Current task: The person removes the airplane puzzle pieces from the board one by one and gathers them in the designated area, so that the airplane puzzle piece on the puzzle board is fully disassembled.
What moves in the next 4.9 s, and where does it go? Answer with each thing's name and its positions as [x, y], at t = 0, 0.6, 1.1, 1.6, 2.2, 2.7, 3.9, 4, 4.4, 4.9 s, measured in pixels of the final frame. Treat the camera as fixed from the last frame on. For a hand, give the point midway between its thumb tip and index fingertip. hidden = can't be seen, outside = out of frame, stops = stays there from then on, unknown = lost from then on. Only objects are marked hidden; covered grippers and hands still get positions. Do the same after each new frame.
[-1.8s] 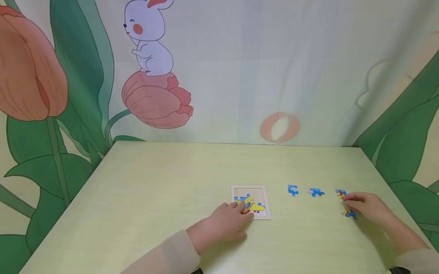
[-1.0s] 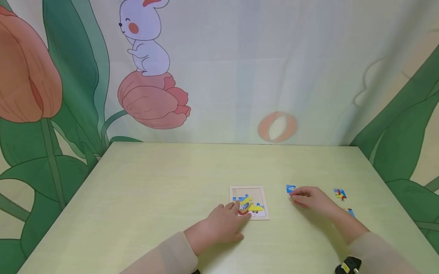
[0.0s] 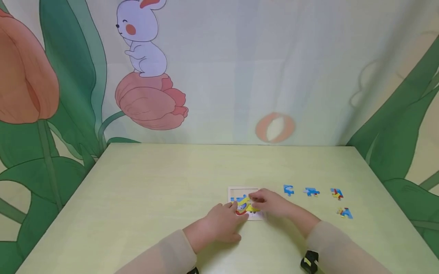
yellow and blue puzzle piece with airplane windows: [244, 203] [244, 203] [243, 202] [248, 198] [257, 200] [263, 201] [292, 206] [294, 206] [304, 205] [313, 208]
right hand: [247, 195] [246, 195] [246, 192] [249, 190] [257, 191] [263, 191] [289, 196] [291, 197] [301, 197] [309, 200]

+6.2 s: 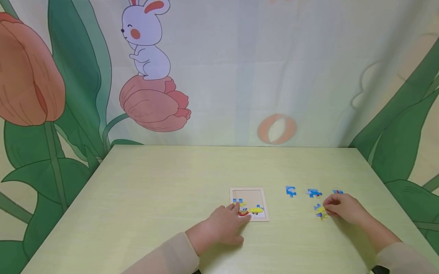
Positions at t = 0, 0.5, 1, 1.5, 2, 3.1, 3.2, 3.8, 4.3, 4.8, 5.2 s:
blue and yellow edge puzzle piece: [239, 202] [239, 202] [239, 202] [239, 202] [239, 202] [240, 202] [240, 202] [250, 198] [261, 201] [269, 203] [278, 204]
right hand: [316, 202] [308, 196] [283, 193] [252, 195] [242, 197] [242, 194] [242, 193] [252, 191] [262, 194] [270, 195] [278, 196]

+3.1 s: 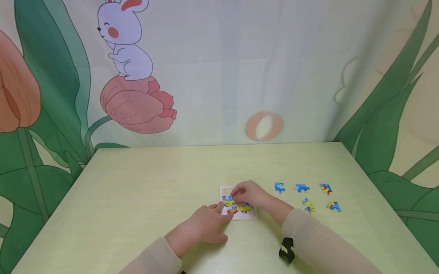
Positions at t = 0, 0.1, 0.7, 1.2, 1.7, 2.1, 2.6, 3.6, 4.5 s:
blue and yellow edge puzzle piece: [229, 201] [229, 201] [240, 197] [250, 199] [258, 201] [267, 201] [279, 202] [283, 204] [284, 205]
right hand: [231, 193] [231, 192] [242, 190] [251, 191] [259, 193] [266, 193] [276, 193] [281, 196] [281, 196]

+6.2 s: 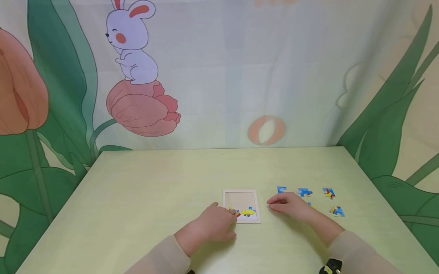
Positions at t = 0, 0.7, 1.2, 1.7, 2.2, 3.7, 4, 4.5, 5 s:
white corner puzzle piece with yellow wing: [250, 214] [250, 214] [250, 214] [250, 214] [250, 213] [259, 211] [267, 210] [279, 211] [300, 212]
right hand: [264, 199] [253, 200] [249, 201] [248, 204] [248, 199] [255, 199] [262, 198] [274, 199] [293, 202]

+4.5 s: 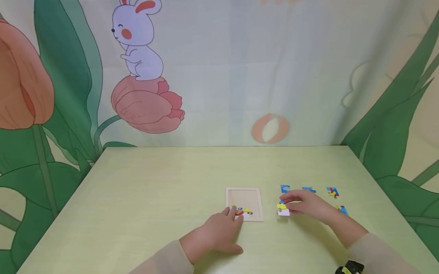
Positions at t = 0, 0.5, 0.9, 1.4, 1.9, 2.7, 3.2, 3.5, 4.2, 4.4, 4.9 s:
white corner puzzle piece with yellow wing: [283, 209] [304, 211] [317, 216] [337, 221] [351, 227] [351, 229] stops
right hand: [277, 198] [297, 201] [310, 204] [327, 207] [341, 212] [336, 216] [338, 216] unknown

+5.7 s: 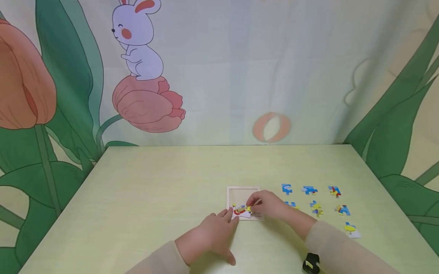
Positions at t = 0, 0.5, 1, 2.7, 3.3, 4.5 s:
white, red and yellow edge puzzle piece: [244, 212] [255, 212] [265, 213] [312, 218] [322, 226] [325, 231]
right hand: [247, 202] [256, 202] [265, 203] [307, 206] [316, 211] [317, 218]

